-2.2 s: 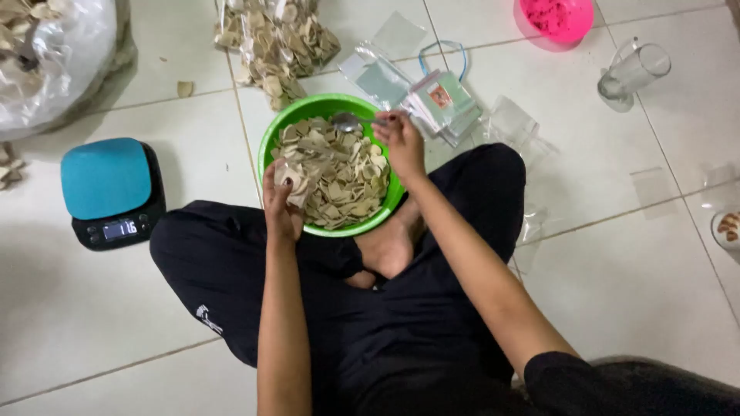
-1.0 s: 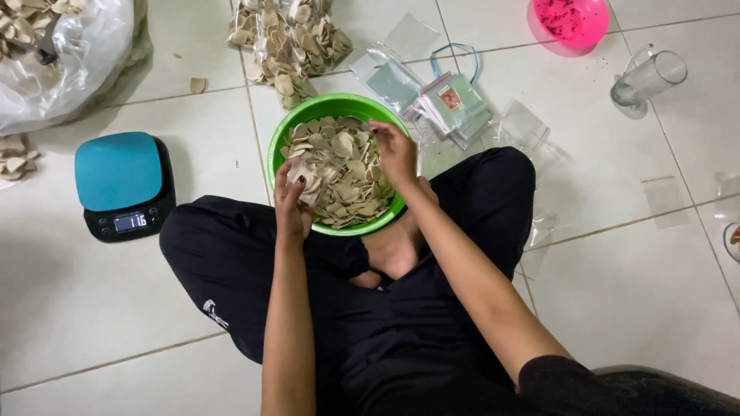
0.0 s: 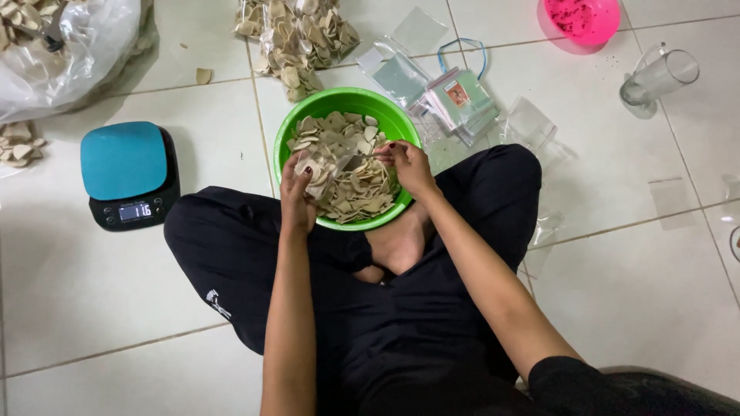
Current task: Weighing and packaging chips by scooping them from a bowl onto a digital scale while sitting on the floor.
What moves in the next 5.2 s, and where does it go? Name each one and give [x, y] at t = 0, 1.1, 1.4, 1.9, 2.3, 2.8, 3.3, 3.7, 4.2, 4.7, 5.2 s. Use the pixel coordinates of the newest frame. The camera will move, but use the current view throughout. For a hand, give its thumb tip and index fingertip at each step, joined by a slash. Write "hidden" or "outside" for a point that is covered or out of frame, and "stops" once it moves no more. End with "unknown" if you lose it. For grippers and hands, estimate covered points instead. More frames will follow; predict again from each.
metal spoon: [371, 156] [367, 167] [374, 167] [391, 163] [416, 128] [375, 131] [393, 106] [379, 168] [388, 176] [396, 179] [410, 151]
left hand: [310, 166]/[304, 148] [294, 163]/[287, 146] [294, 168]/[286, 151] [300, 168]/[292, 148] [310, 174]/[301, 154] [318, 178]/[305, 154] [268, 171]/[286, 147] [289, 170]/[275, 148] [297, 170]/[293, 155] stops
right hand: [393, 141]/[381, 150] [389, 150]/[381, 157] [387, 151]/[378, 161] [414, 139]/[404, 151] [448, 100]/[435, 115] [396, 105]/[387, 116] [431, 89]/[415, 97] [393, 157]/[383, 161] [401, 153]/[394, 164] [409, 155]/[401, 168] [441, 121]/[431, 134]

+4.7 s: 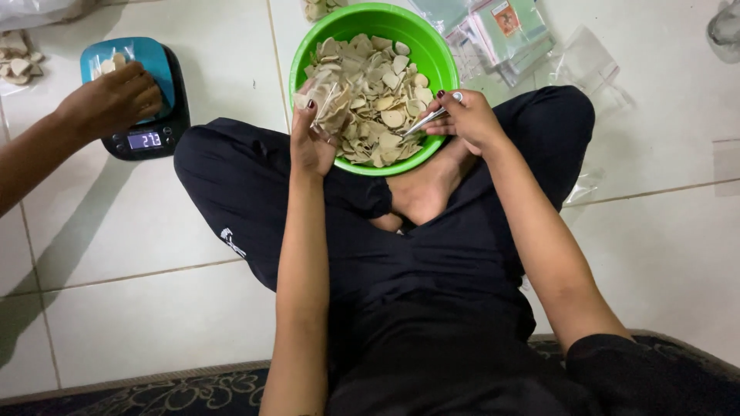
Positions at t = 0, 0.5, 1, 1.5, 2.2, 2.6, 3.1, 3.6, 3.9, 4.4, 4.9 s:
metal spoon: [423, 121] [444, 88] [414, 67] [389, 75] [379, 94] [461, 54] [412, 114] [420, 112] [418, 115] [418, 116] [422, 110]
right hand: [441, 93]/[430, 108] [486, 51]/[471, 68] [456, 28]/[441, 47] [415, 56]/[404, 67] [424, 55]/[404, 74] [518, 28]/[490, 48] [429, 95]/[419, 102] [434, 92]/[420, 108] [434, 93]/[420, 108] [435, 89]/[423, 106] [441, 84]/[428, 100]

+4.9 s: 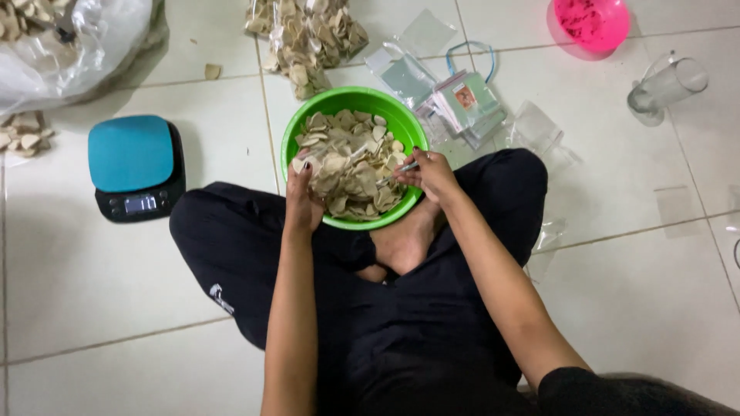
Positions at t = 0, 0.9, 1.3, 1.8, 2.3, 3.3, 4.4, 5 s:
metal spoon: [400, 170] [418, 133] [394, 127] [366, 129] [409, 142] [392, 174] [367, 138] [354, 158]
left hand: [306, 161]/[304, 146] [310, 174]/[304, 151] [319, 174]/[307, 151] [312, 173]/[305, 151] [316, 168]/[304, 149] [311, 163]/[300, 147] [325, 180]/[299, 151] [317, 175]/[287, 150]
right hand: [415, 148]/[405, 162] [460, 106]/[447, 120] [430, 91]/[417, 110] [395, 118]/[386, 127] [446, 133]/[431, 141] [415, 157]/[404, 166] [404, 117]/[391, 132] [385, 138]/[373, 152]

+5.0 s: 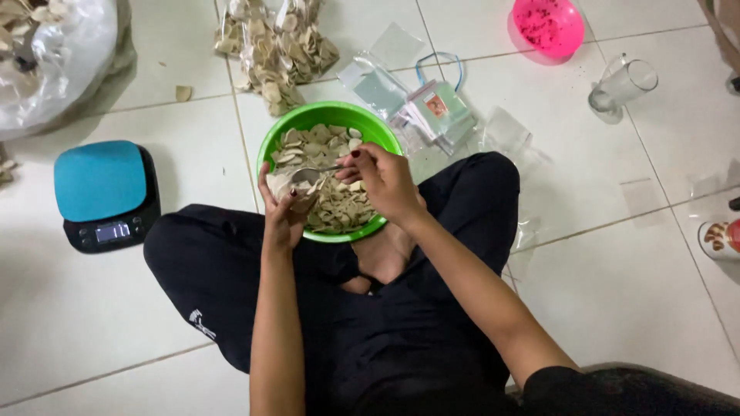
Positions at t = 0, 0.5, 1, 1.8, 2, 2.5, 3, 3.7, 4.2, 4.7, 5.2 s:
metal spoon: [328, 169] [350, 143] [382, 146] [359, 169] [358, 169] [355, 169] [355, 175] [360, 166] [389, 135] [341, 149] [330, 167]
left hand: [295, 188]/[263, 165] [284, 181]/[264, 163] [277, 182]/[265, 167] [286, 177]/[266, 167] [287, 177]/[266, 165] [287, 183]/[283, 175] [285, 181]/[283, 173] [273, 178]/[265, 162] [276, 180]/[267, 164] [288, 186]/[265, 170] [284, 186]/[267, 165]
right hand: [358, 148]/[348, 161] [394, 131]/[377, 145] [423, 125]/[412, 136] [369, 172]/[360, 168] [369, 172]/[361, 170] [369, 172]/[361, 170] [368, 171]/[360, 178] [397, 152]/[381, 158] [433, 112]/[414, 125] [366, 151]/[356, 150] [358, 168]/[345, 169]

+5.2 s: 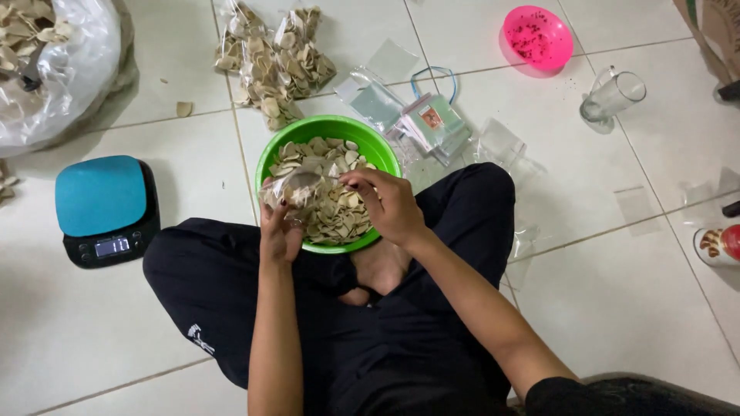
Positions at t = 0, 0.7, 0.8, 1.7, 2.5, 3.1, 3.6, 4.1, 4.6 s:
metal spoon: [328, 178] [382, 140] [374, 154] [351, 194] [385, 163] [338, 145] [364, 110] [344, 156] [342, 181]
small clear bag of chips: [296, 193] [294, 190] [294, 196] [297, 200] [297, 193] [302, 186] [293, 162] [283, 166] [279, 173]
left hand: [283, 198]/[267, 177] [274, 194]/[266, 178] [270, 196]/[271, 180] [272, 196]/[276, 184] [276, 199]/[275, 188] [286, 198]/[280, 179] [278, 190]/[266, 160] [256, 183]/[260, 158] [255, 175]/[264, 163]
right hand: [356, 179]/[343, 180] [439, 118]/[417, 130] [419, 127]/[399, 141] [375, 171]/[359, 181] [420, 142]/[406, 152] [378, 125]/[364, 133] [409, 95]/[396, 103] [366, 148]/[360, 150] [361, 161]/[359, 175]

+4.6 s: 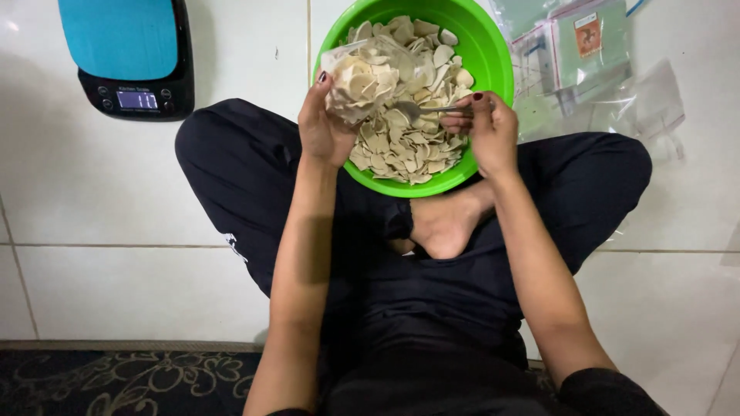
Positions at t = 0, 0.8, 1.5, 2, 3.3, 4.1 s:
metal spoon: [437, 110] [429, 130] [488, 61] [433, 74] [457, 98] [454, 102]
small clear bag of chips: [363, 81] [369, 81] [369, 78] [353, 84] [104, 12] [63, 19]
left hand: [330, 79]/[345, 56] [337, 84]/[342, 53] [352, 90]/[345, 51] [344, 84]/[335, 57] [77, 23]/[77, 17] [293, 85]/[274, 58]
right hand: [477, 94]/[462, 106] [473, 103]/[458, 118] [594, 41]/[558, 49] [520, 89]/[503, 94] [507, 94]/[492, 101] [503, 100]/[483, 103]

